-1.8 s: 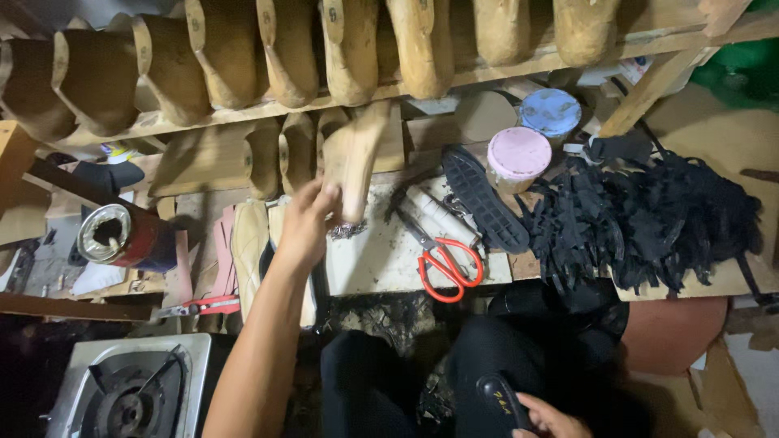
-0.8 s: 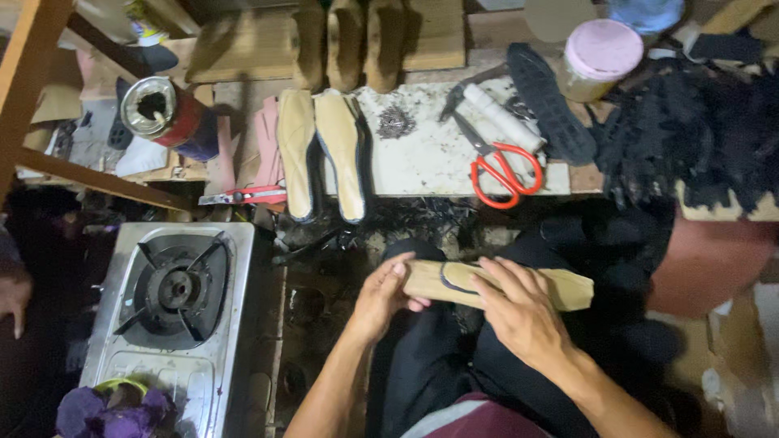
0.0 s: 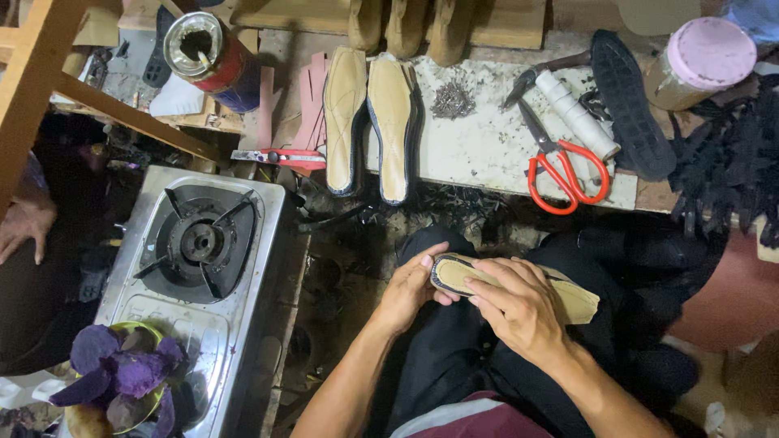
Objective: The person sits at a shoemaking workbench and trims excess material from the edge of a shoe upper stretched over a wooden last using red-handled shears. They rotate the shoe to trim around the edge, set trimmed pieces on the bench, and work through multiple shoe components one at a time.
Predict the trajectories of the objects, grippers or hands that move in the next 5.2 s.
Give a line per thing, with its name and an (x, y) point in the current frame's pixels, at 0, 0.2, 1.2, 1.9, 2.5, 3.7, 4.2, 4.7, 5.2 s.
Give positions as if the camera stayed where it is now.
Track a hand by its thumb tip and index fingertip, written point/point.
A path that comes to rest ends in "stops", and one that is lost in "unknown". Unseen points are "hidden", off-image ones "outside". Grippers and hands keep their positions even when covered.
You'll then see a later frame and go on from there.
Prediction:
wooden shoe last: (499, 292) (502, 295) (498, 309) (516, 288) (506, 287) (521, 274) stops
tan insole with black edge: (517, 288) (517, 290) (503, 325) (518, 293) (509, 288) (527, 273) (530, 271) (528, 272) (522, 272)
left hand: (428, 256)/(448, 246) (456, 275)/(448, 253) (430, 308)/(428, 283) (459, 273)/(452, 260) (457, 269)/(450, 258) (448, 257)/(443, 239) (453, 255)/(446, 239) (452, 254)/(446, 239) (451, 261)/(450, 242)
right hand: (477, 302)/(469, 279) (476, 300)/(464, 276) (578, 340)/(581, 312) (503, 169)/(503, 159) (452, 107)/(452, 110) (451, 255)/(443, 249) (445, 249)/(442, 243) (443, 249)/(441, 244) (432, 262)/(431, 258)

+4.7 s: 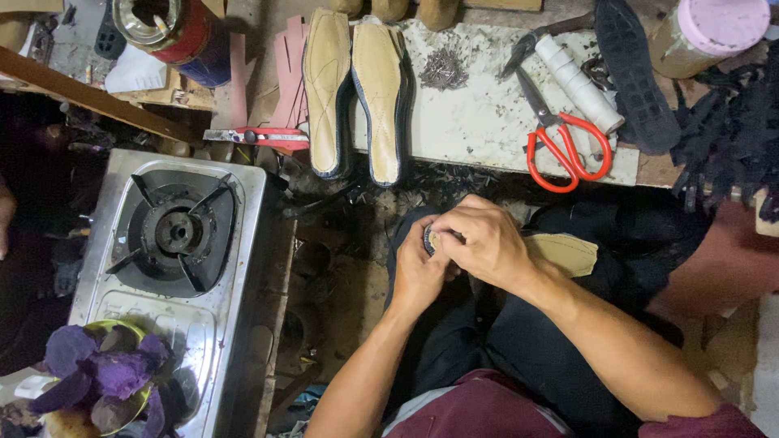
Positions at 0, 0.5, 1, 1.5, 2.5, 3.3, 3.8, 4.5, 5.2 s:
wooden shoe last: (526, 255) (524, 253) (511, 262) (508, 251) (518, 254) (534, 276) (520, 335) (509, 340) (479, 313)
tan insole with black edge: (529, 253) (524, 253) (515, 255) (508, 247) (525, 250) (533, 293) (531, 334) (515, 333) (481, 310)
hammer with white-wrapped handle: (567, 75) (567, 75) (555, 57) (517, 248) (530, 285) (579, 374) hidden hidden (586, 370)
left hand: (450, 237)/(443, 220) (449, 243)/(448, 224) (459, 237)/(443, 219) (454, 238)/(442, 217) (452, 243)/(445, 221) (456, 286)/(447, 263) (490, 363)/(489, 317) (516, 326)/(518, 303) (479, 265)/(483, 259)
right hand: (443, 234)/(440, 228) (431, 248)/(430, 243) (554, 93)/(572, 56) (512, 277)/(521, 248) (500, 303)/(510, 268) (582, 384)/(610, 348) (531, 343)/(542, 301) (512, 346)/(526, 298) (472, 96)/(472, 87)

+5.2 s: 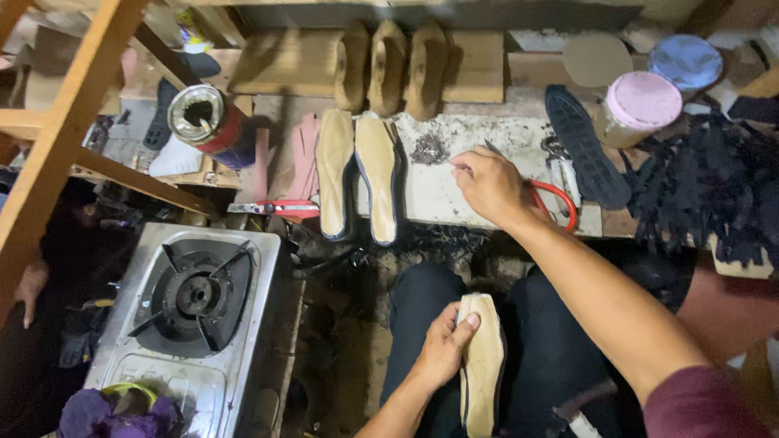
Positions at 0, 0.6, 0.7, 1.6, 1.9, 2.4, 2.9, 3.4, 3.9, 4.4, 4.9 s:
wooden shoe last: (481, 365) (484, 361) (485, 361) (495, 367) (505, 372) (509, 380) (503, 376) stops
tan insole with black edge: (482, 363) (485, 358) (486, 358) (500, 366) (508, 371) (513, 379) (506, 374) stops
hammer with white-wrapped handle: (578, 416) (578, 416) (578, 416) (578, 416) (578, 416) (578, 416) (578, 416) outside (573, 375) (577, 369) (605, 402)
left hand: (476, 318)/(480, 312) (479, 316)/(484, 310) (480, 316)/(485, 309) (507, 320)/(509, 315) (527, 326)/(518, 302) (528, 347)/(528, 327) (521, 344)/(522, 337) (512, 345)/(514, 341) (510, 341)/(509, 338) (520, 356)/(514, 332) (522, 356)/(511, 326)
right hand: (455, 170)/(454, 164) (444, 160)/(440, 162) (440, 162)/(439, 162) (450, 142)/(453, 138) (493, 215)/(493, 216) (537, 339)/(533, 340) (522, 339)/(529, 338) outside/(577, 416) (565, 406)/(561, 387) (574, 408)/(570, 383) (590, 413)/(585, 389)

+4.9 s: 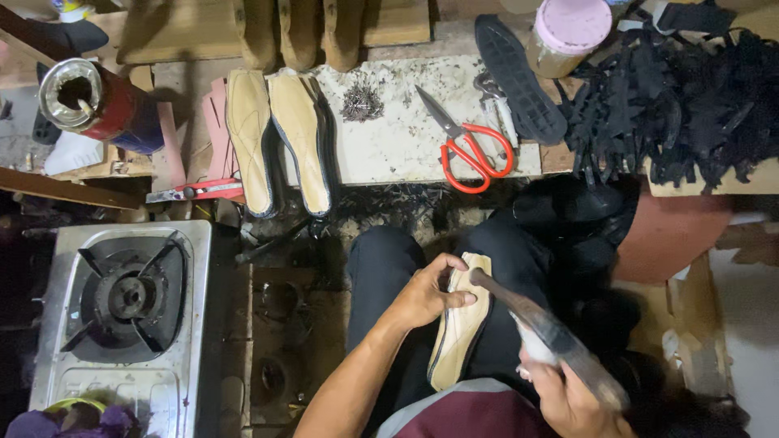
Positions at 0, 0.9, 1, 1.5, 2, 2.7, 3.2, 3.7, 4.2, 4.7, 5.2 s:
wooden shoe last: (459, 324) (452, 338) (427, 330) (416, 327) (426, 350) (429, 363) (435, 365) (445, 367) (471, 358) (375, 277) (340, 282)
tan insole with black edge: (461, 321) (426, 312) (418, 265) (397, 262) (406, 273) (411, 290) (421, 293) (435, 295) (469, 284) (466, 270) (363, 250)
hammer with white-wrapped handle: (538, 335) (535, 383) stops
red-handled shears: (465, 144) (465, 144) (464, 141) (478, 199) (472, 348) (482, 353) (484, 350) (487, 333) (494, 284) (507, 288) (474, 337)
left hand: (475, 301)/(463, 273) (446, 319)/(445, 260) (425, 308)/(430, 274) (401, 285)/(404, 269) (397, 293)/(405, 279) (404, 311)/(413, 293) (414, 317)/(421, 299) (430, 319)/(436, 303) (460, 305)/(469, 274) (445, 309)/(449, 281) (398, 294)/(393, 270)
right hand: (535, 344)/(530, 323) (505, 256)/(507, 230) (480, 197)/(481, 169) (474, 237)/(474, 210) (470, 358)/(482, 334) (474, 363)/(493, 352) (479, 359)/(490, 340) (486, 349)/(496, 325) (477, 310)/(487, 296) (471, 293)/(466, 294) (463, 343)/(475, 315)

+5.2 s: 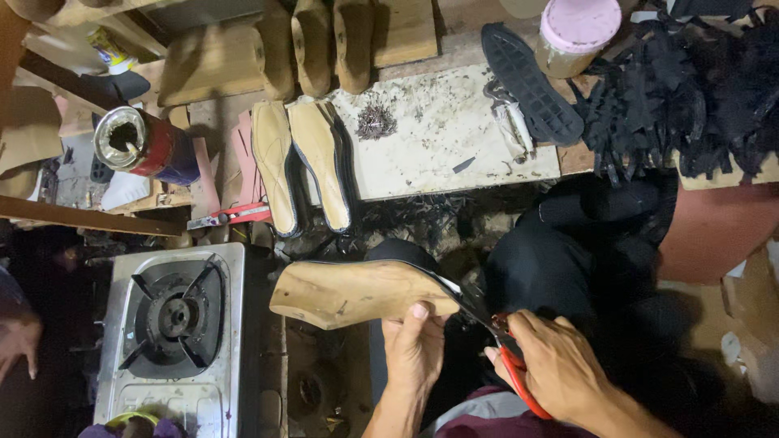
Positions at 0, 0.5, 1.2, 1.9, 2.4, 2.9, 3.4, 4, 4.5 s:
wooden shoe last: (363, 294) (362, 319) (367, 317) (417, 302) (433, 310) (434, 127) outside (402, 3) (402, 3)
tan insole with black edge: (383, 263) (375, 282) (377, 282) (405, 291) (431, 299) (434, 126) (400, 4) (385, 0) (385, 0)
red-handled shears: (503, 347) (512, 361) (512, 359) (473, 168) (456, 137) stops
wooden shoe last: (353, 45) (353, 45) (353, 45) (353, 45) (353, 45) (353, 45) (353, 45) (346, 25) (371, 178)
left hand: (420, 305)/(415, 281) (435, 338)/(421, 308) (437, 346)/(428, 317) (444, 346)/(436, 321) (387, 294)/(382, 256) (437, 288)/(426, 252) (431, 270)/(426, 257) (426, 267)/(423, 257) (394, 267)/(359, 222)
right hand: (491, 353)/(503, 324) (505, 366)/(521, 359) (507, 364)/(526, 361) (479, 183)/(491, 156) (445, 270)/(417, 257) (447, 153)/(460, 77) (396, 20)/outside (337, 28)/(349, 10) (410, 199)/(407, 157)

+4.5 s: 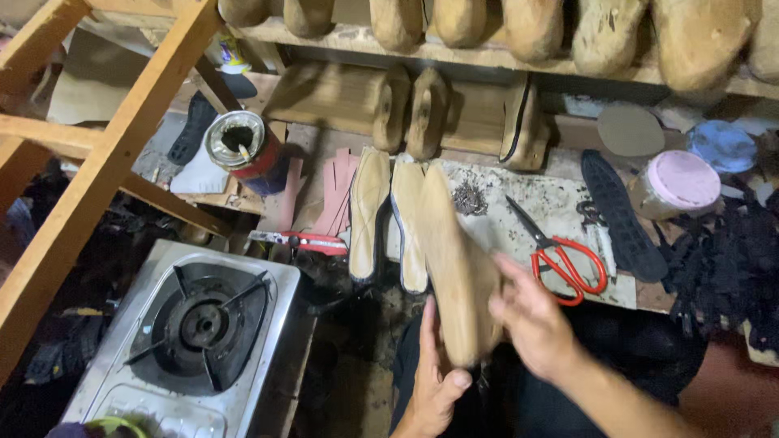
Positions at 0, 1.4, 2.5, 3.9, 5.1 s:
wooden shoe last: (460, 268) (501, 385) (516, 386) (509, 392) hidden
stack of tan insoles: (368, 213) (366, 202) (393, 181) (367, 210) (367, 210)
left hand: (470, 368)/(432, 304) (469, 418)/(494, 363) (473, 420)/(499, 364) (477, 427)/(494, 385) (376, 311)/(371, 308)
right hand: (496, 302)/(495, 258) (359, 278)/(362, 252) (421, 181)/(419, 169) (577, 388)/(580, 374) (572, 362)/(581, 341)

